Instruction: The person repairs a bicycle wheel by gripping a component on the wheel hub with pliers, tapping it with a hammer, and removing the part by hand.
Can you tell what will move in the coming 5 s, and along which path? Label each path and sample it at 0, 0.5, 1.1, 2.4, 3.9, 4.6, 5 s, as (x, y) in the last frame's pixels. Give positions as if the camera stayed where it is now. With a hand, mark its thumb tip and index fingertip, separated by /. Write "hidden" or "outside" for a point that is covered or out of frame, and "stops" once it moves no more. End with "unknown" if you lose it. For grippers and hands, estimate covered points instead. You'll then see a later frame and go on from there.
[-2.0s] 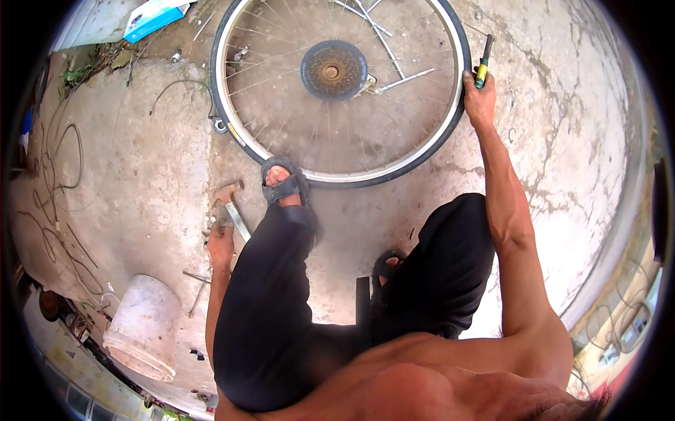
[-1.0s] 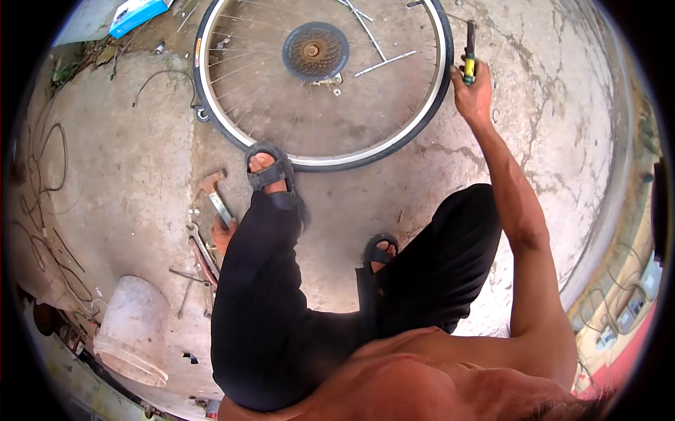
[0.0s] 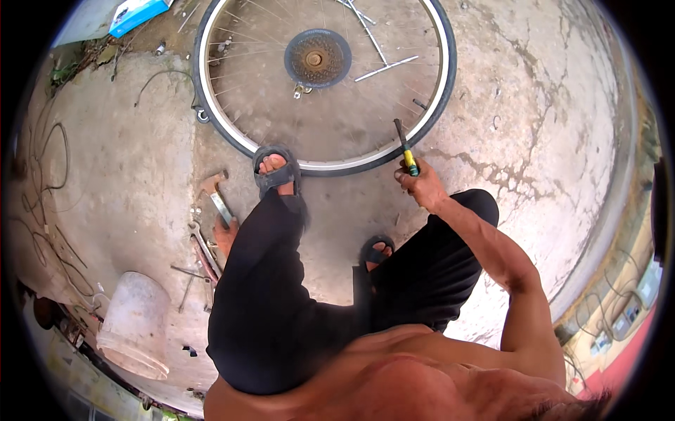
rusty claw hammer with metal handle: (221, 207) (228, 210) (226, 212) (254, 88) (265, 97) (274, 104) (252, 114)
pliers with yellow-green handles: (406, 151) (393, 65) (364, 44) (358, 39) (344, 110) (348, 115) (364, 45)
thin rusty metal punch: (397, 39) (352, 49) (322, 44) hidden (298, 103) (306, 106) (322, 45)
left hand: (232, 219)/(220, 214) (238, 227)/(225, 221) (239, 230)/(227, 224) (244, 115)/(232, 94) (285, 109)/(276, 88) (297, 118)/(280, 93) (273, 118)/(259, 105)
right hand: (397, 175)/(404, 170) (412, 91)/(411, 58) (405, 51)/(390, 33) (394, 34)/(377, 23) (360, 136)/(341, 107) (368, 139)/(350, 105) (398, 61)/(373, 31)

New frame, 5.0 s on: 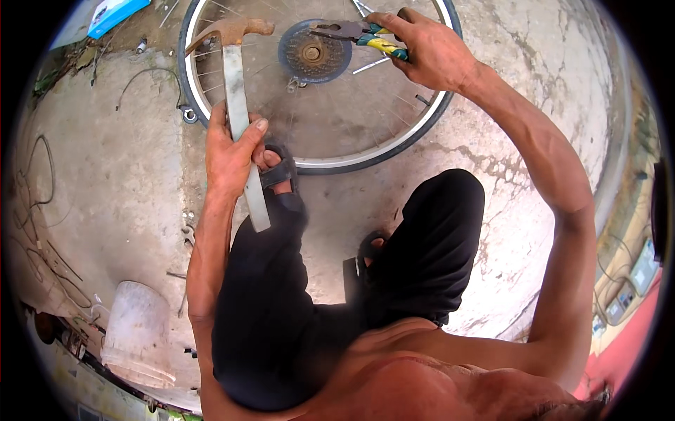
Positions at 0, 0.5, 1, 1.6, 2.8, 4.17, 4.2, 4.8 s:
rusty claw hammer with metal handle: (238, 116) (231, 119) (228, 105) (225, 88) (246, 94) (258, 114) (257, 114) (244, 104)
pliers with yellow-green handles: (362, 35) (358, 35) (355, 33) (354, 40) (357, 30) (334, 127) (334, 127) (363, 68)
thin rusty metal punch: (314, 35) (312, 34) (309, 34) (309, 42) hidden (288, 117) (287, 117) (314, 58)
left hand: (262, 120)/(245, 105) (254, 125)/(237, 107) (240, 119)/(227, 98) (233, 106)/(219, 72) (250, 121)/(232, 86) (282, 126)/(269, 97) (283, 126)/(268, 97) (270, 113)/(251, 92)
right hand: (398, 52)/(372, 20) (397, 42)/(368, 20) (396, 36)/(368, 21) (395, 47)/(365, 25) (391, 26)/(364, 12) (354, 151)/(331, 110) (353, 151)/(331, 110) (382, 98)/(365, 55)

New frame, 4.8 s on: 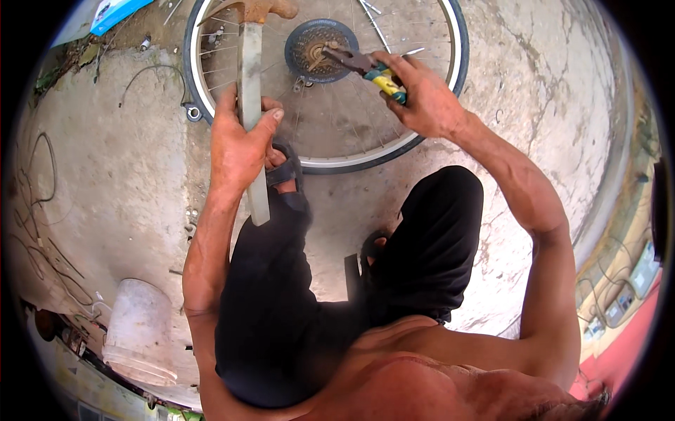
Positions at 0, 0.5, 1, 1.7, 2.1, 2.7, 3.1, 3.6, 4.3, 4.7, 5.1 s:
rusty claw hammer with metal handle: (251, 103) (237, 116) (240, 113) (246, 91) (216, 73) (248, 77) (157, 43) (268, 67) (236, 95) (236, 97) (243, 96)
pliers with yellow-green handles: (369, 68) (370, 39) (370, 38) (360, 35) (360, 34) (363, 41) (362, 41) (364, 47) (373, 53) stops
thin rusty metal punch: (321, 58) (328, 36) (327, 39) (316, 38) (317, 37) (318, 39) (318, 40) (320, 41) (334, 38) stops
left hand: (277, 113)/(258, 92) (260, 120)/(242, 104) (255, 120)/(240, 98) (249, 109)/(222, 63) (241, 99)/(213, 56) (249, 100)/(232, 60) (187, 68)/(159, 28) (270, 87)/(260, 41) (252, 103)/(228, 79) (252, 107)/(226, 85) (257, 112)/(233, 84)
right hand: (388, 99)/(371, 56) (406, 50)/(376, 21) (411, 37)/(376, 19) (403, 35)/(372, 22) (403, 34)/(371, 20) (396, 41)/(362, 23) (398, 48)/(369, 28) (403, 58)/(370, 32) (395, 74)/(378, 37) (397, 69)/(377, 37) (399, 63)/(375, 36)

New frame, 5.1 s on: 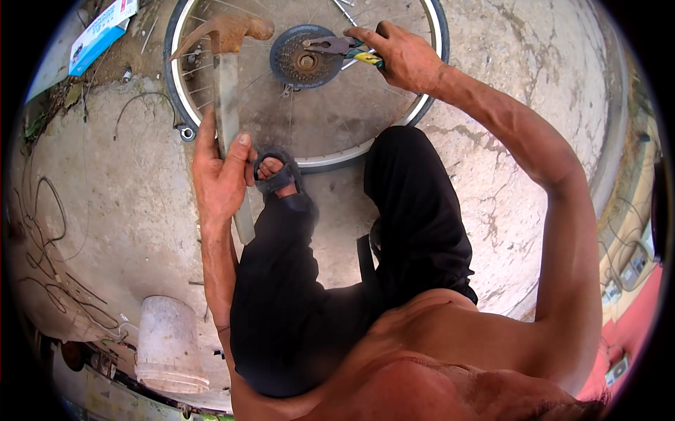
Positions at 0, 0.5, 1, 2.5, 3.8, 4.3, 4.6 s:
rusty claw hammer with metal handle: (229, 118) (245, 100) (228, 91) (181, 70) (194, 168) (214, 203) (217, 200)
pliers with yellow-green handles: (347, 48) (344, 49) (344, 46) (343, 45) (400, 71) (414, 72) (398, 58)
thin rusty metal punch: (307, 45) (305, 45) (302, 44) (300, 42) hidden (382, 58) (373, 61)
left hand: (245, 132)/(218, 107) (251, 126)/(234, 88) (238, 119)/(211, 78) (221, 93)/(197, 58) (207, 169)/(192, 156) (235, 213)/(219, 206) (236, 209)/(217, 206)
right hand: (379, 55)/(350, 33) (381, 53)/(344, 33) (382, 51)/(347, 31) (385, 57)/(351, 33) (399, 99)/(407, 67) (423, 86)/(425, 61) (411, 79)/(411, 56)

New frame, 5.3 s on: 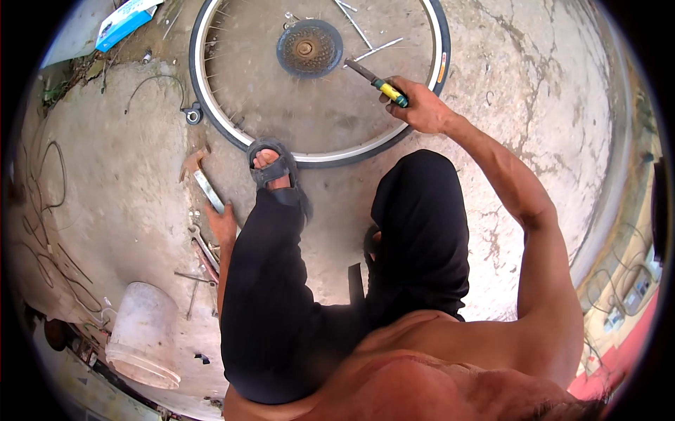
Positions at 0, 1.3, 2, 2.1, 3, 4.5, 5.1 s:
rusty claw hammer with metal handle: (210, 194) (213, 201) (205, 188) (202, 177) (254, 94) (240, 107) (244, 104)
pliers with yellow-green handles: (378, 82) (344, 35) (332, 35) (340, 36) (329, 114) (343, 32) (347, 35)
thin rusty metal punch: (345, 65) (305, 35) (292, 43) (299, 42) (289, 103) (306, 37) (309, 42)
left hand: (227, 203)/(210, 199) (229, 209)/(212, 203) (220, 191)/(218, 187) (218, 183)/(213, 179) (274, 110)/(268, 94) (263, 116)/(252, 105) (264, 118)/(254, 106)
right hand: (390, 111)/(384, 97) (378, 46)/(355, 20) (368, 31)/(346, 22) (372, 35)/(349, 22) (347, 134)/(325, 96) (377, 27)/(353, 17) (377, 30)/(351, 19)

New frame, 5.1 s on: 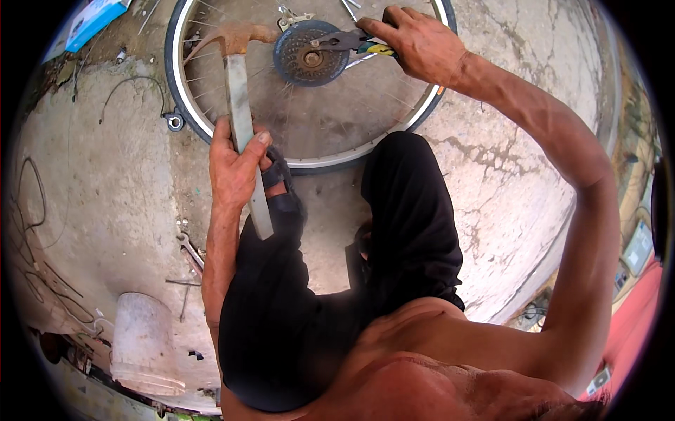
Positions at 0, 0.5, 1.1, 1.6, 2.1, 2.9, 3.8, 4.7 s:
rusty claw hammer with metal handle: (243, 121) (247, 122) (246, 124) (240, 130) (240, 129) (198, 192) (202, 188) (202, 188)
pliers with yellow-green handles: (358, 42) (352, 40) (354, 37) (364, 48) (368, 73) (336, 122) (386, 49) (372, 62)
thin rusty metal punch: (314, 45) (307, 44) (309, 48) (320, 51) (335, 56) (306, 98) (264, 81) (306, 58)
left hand: (263, 134)/(250, 118) (266, 137)/(255, 119) (266, 134)/(257, 128) (260, 139)/(251, 125) (258, 140)/(250, 126) (194, 173)/(191, 167) (262, 92)/(265, 76) (303, 58)/(298, 52)
right hand: (392, 40)/(365, 25) (388, 36)/(363, 22) (384, 31)/(363, 20) (399, 45)/(367, 26) (389, 96)/(377, 60) (343, 150)/(343, 106) (389, 53)/(395, 40) (380, 59)/(382, 45)

